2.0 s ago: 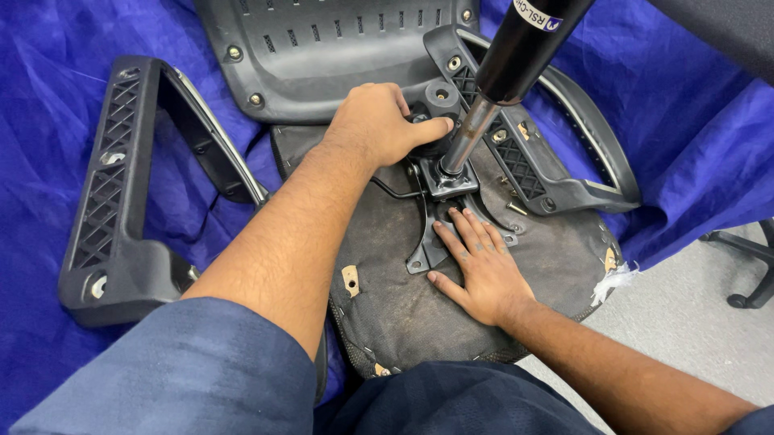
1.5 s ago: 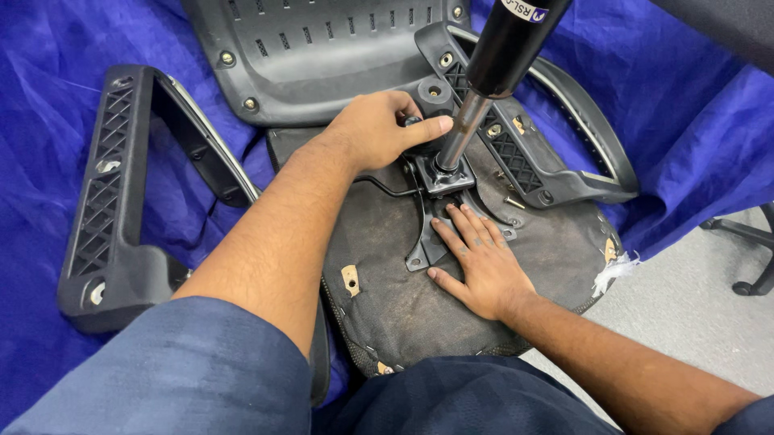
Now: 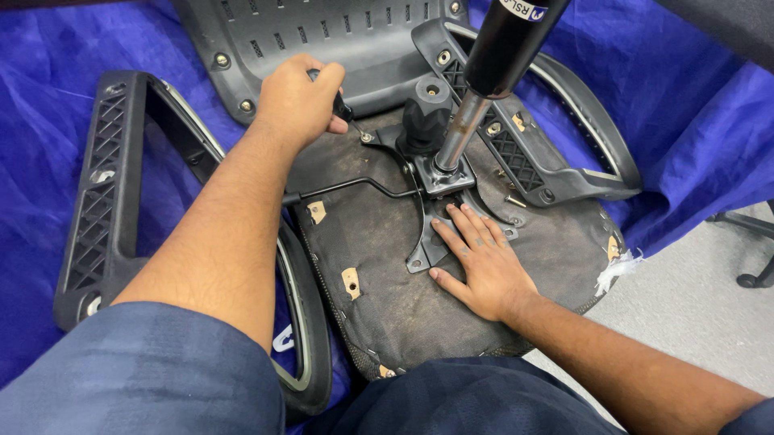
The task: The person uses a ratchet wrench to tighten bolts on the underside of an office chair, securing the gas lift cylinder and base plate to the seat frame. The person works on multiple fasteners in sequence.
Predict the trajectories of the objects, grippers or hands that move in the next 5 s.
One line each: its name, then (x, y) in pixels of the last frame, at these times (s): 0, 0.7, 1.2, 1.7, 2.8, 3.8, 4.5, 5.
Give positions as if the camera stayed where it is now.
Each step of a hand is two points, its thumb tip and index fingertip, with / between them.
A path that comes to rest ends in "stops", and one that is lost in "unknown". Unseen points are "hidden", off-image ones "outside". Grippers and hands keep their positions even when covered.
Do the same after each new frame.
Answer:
black-handled screwdriver: (339, 105) (343, 98) (341, 86) (335, 85) (352, 81) (340, 79) (355, 92) (353, 101)
left hand: (335, 72)/(330, 81) (352, 71)/(344, 77) (352, 67)/(328, 59) (336, 70)/(316, 54) (360, 78)/(337, 57) (345, 59)/(325, 59) (365, 64)/(360, 79) (364, 73)/(360, 77)

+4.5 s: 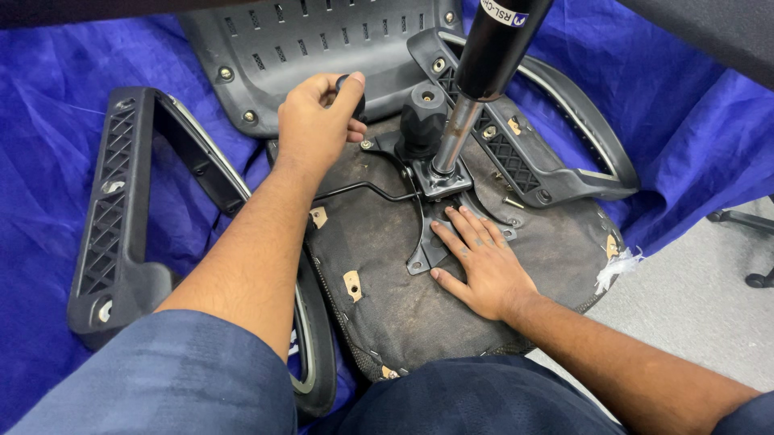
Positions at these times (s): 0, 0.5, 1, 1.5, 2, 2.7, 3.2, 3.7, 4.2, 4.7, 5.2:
black-handled screwdriver: (352, 103) (350, 111) (352, 110) (339, 103) (336, 104) (348, 101) (362, 101) (359, 99) (355, 107) (353, 112) (369, 103)
left hand: (361, 76)/(357, 90) (360, 84)/(357, 88) (365, 72)/(364, 99) (327, 55)/(347, 82) (317, 84)/(336, 80) (345, 76)/(355, 90) (376, 87)/(368, 97) (375, 88)/(361, 96) (374, 96)/(371, 105) (367, 95)/(364, 105) (390, 90)/(378, 99)

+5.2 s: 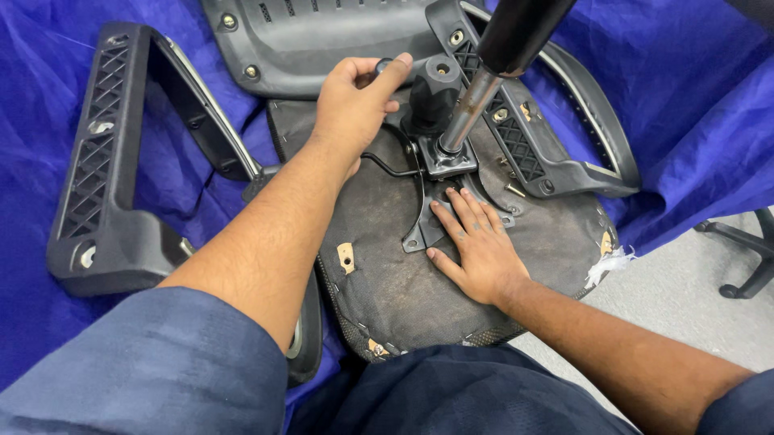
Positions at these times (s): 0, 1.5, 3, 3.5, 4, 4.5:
black-handled screwdriver: (381, 73) (366, 81) stops
left hand: (405, 60)/(390, 69) (389, 62)/(388, 73) (392, 67)/(384, 78) (391, 66)/(383, 77) (383, 61)/(376, 75) (387, 67)/(376, 78)

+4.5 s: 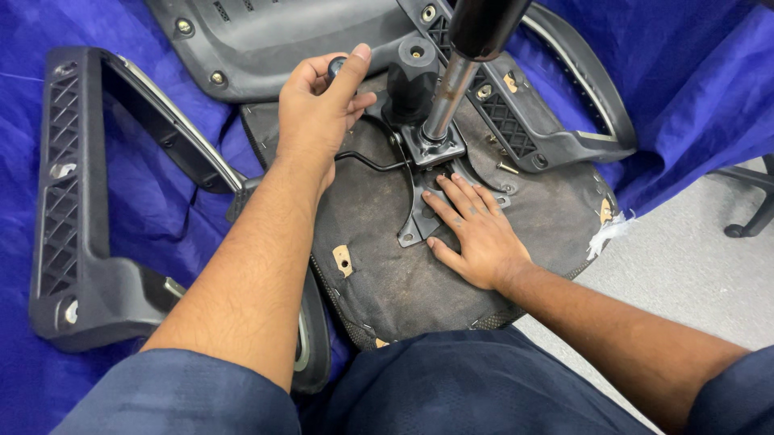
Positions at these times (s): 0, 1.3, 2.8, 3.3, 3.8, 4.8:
black-handled screwdriver: (339, 74) (340, 70) (327, 77) (324, 77) (343, 78) (359, 67)
left hand: (363, 52)/(354, 64) (371, 57)/(357, 68) (343, 32)/(331, 74) (331, 26)/(338, 62) (333, 50)/(349, 54) (379, 57)/(358, 62)

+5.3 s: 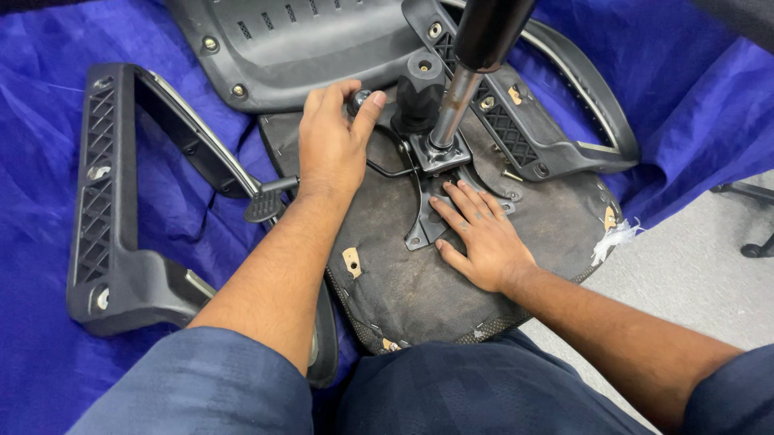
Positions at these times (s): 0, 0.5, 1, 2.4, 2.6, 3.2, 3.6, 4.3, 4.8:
black-handled screwdriver: (360, 104) (333, 134) (325, 140) (345, 137) (341, 135) (346, 114) (322, 85) (345, 87) (355, 81)
left hand: (383, 99)/(360, 88) (336, 131)/(324, 119) (328, 133)/(312, 132) (351, 145)/(329, 129) (348, 144)/(323, 121) (365, 115)/(338, 97) (331, 75)/(300, 59) (361, 89)/(335, 55) (372, 86)/(352, 55)
right hand: (440, 245)/(434, 199) (440, 247)/(433, 201) (430, 222)/(437, 181) (416, 166)/(460, 118) (408, 159)/(464, 101) (393, 168)/(395, 124) (407, 186)/(404, 162) stops

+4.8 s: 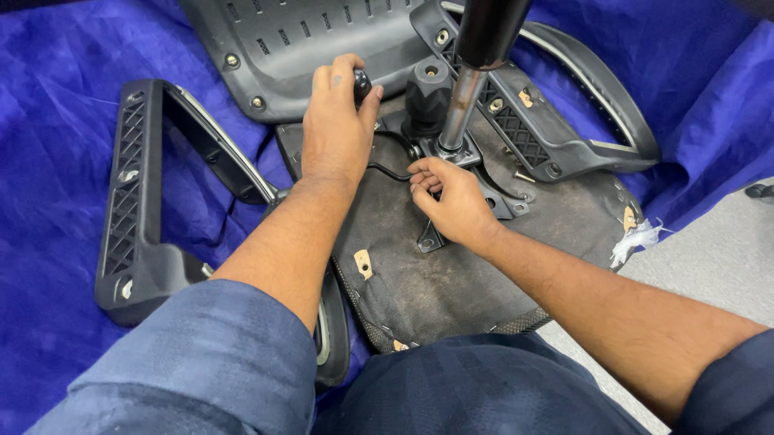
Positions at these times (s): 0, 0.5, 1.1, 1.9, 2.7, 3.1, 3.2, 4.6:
black-handled screwdriver: (362, 88) (352, 97) (367, 113) (371, 121) (357, 120) (357, 107) (352, 106) (347, 107)
left hand: (378, 92)/(358, 63) (364, 92)/(346, 84) (381, 114)/(376, 89) (395, 116)/(374, 110) (351, 112)/(367, 104) (357, 101)/(361, 93) (357, 98)/(356, 92) (361, 93)/(349, 100)
right hand: (417, 188)/(412, 171) (412, 183)/(412, 170) (413, 186)/(411, 173) (441, 212)/(440, 205) (443, 216)/(443, 208) stops

